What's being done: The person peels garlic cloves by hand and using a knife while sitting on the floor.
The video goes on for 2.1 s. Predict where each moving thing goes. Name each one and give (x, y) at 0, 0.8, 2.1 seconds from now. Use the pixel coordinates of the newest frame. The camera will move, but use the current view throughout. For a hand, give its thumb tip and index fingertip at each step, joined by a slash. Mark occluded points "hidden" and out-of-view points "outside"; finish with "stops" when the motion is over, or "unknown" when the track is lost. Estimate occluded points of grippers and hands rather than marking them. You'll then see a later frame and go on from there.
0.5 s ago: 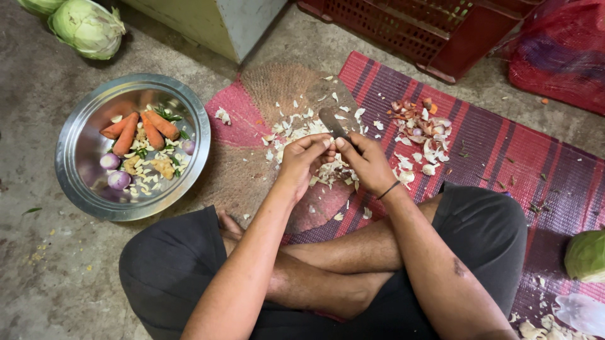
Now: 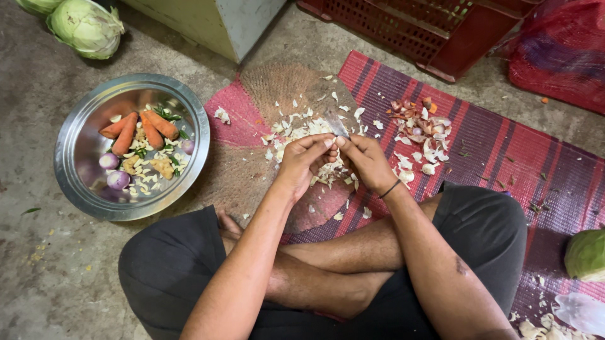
garlic clove: (334, 143) (340, 142) (322, 134)
left hand: (327, 143)/(333, 137) (330, 145)/(335, 139) (316, 136)/(317, 128)
right hand: (342, 141)/(339, 155) (343, 139)/(345, 160) (342, 140)/(341, 141)

